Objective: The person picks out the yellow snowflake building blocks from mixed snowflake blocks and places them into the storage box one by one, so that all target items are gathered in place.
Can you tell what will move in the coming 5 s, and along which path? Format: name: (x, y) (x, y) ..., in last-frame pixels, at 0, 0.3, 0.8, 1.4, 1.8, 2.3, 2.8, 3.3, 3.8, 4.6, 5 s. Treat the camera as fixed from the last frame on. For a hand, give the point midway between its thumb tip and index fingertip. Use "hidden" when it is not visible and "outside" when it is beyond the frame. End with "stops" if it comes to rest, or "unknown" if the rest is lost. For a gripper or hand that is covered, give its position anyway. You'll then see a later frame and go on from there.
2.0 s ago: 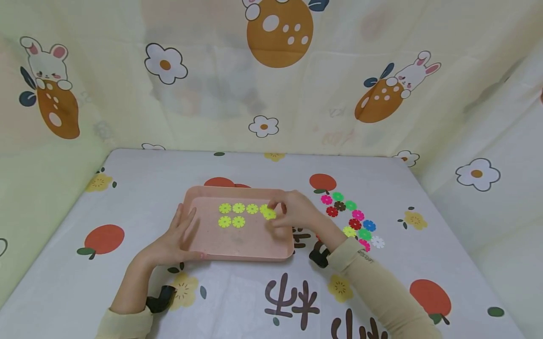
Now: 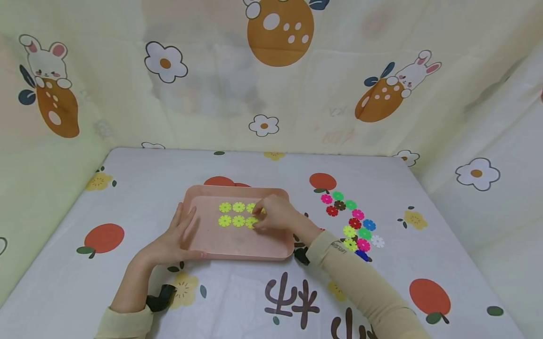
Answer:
right hand: (262, 220) (267, 216) (280, 211) (309, 215) (326, 217) (346, 222) (354, 228) (354, 231) stops

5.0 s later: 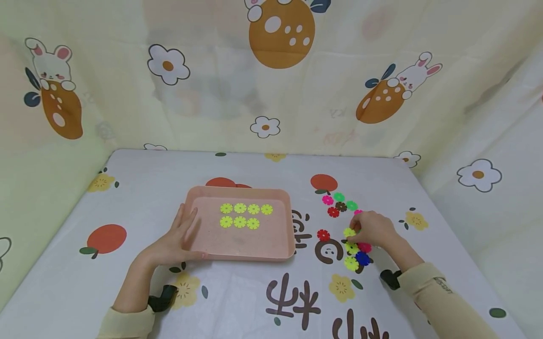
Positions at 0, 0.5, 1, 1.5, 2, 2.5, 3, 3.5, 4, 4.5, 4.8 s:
yellow snowflake block: (350, 233) (351, 230) (349, 226) (332, 218) (307, 211) (282, 213) (267, 216) (268, 221) stops
right hand: (355, 234) (355, 232) (353, 228) (338, 219) (315, 213) (290, 214) (275, 217) (276, 223) (276, 223) (276, 220) (280, 217)

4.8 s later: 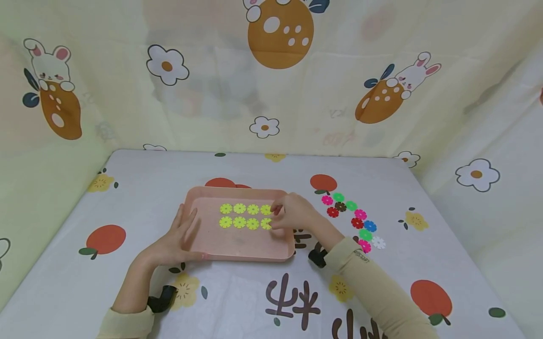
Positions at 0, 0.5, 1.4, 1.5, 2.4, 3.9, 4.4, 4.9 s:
yellow snowflake block: (352, 247) (352, 247) (352, 247) (352, 247) (351, 246) (351, 242) (335, 235) (299, 230)
right hand: (279, 218) (292, 216) (335, 231) (339, 233) (354, 246) (356, 243) (341, 236) (306, 231)

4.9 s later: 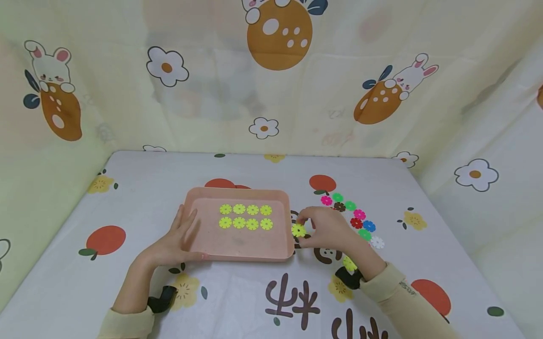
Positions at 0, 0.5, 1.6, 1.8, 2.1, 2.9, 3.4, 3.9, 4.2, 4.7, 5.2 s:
yellow snowflake block: (298, 230) (260, 230) (225, 240) stops
right hand: (305, 231) (269, 231) (236, 240) (235, 240) (234, 239) (234, 238) (245, 235) (261, 232) (276, 229) (298, 229) (324, 231)

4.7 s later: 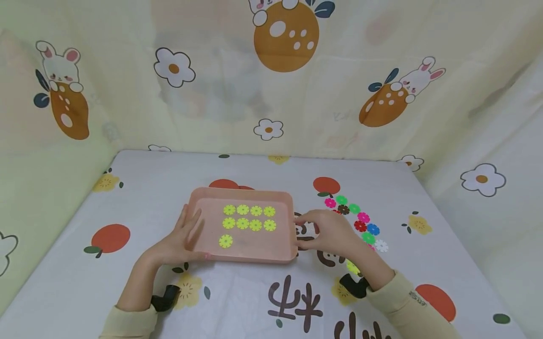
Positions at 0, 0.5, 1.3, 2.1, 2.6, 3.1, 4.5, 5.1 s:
yellow snowflake block: (353, 266) (353, 266) (353, 266) (353, 266) (353, 265) (353, 266) (326, 243) (295, 234)
right hand: (302, 231) (328, 234) (351, 248) (358, 264) (358, 265) (358, 266) (332, 244) (301, 236)

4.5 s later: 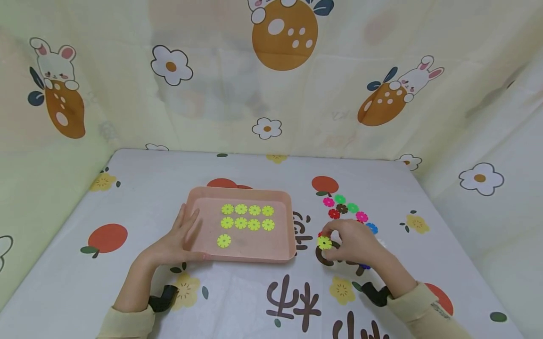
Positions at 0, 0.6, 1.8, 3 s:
yellow snowflake block: (324, 243) (294, 234) (245, 235) (240, 239)
right hand: (331, 243) (300, 236) (255, 235) (251, 238)

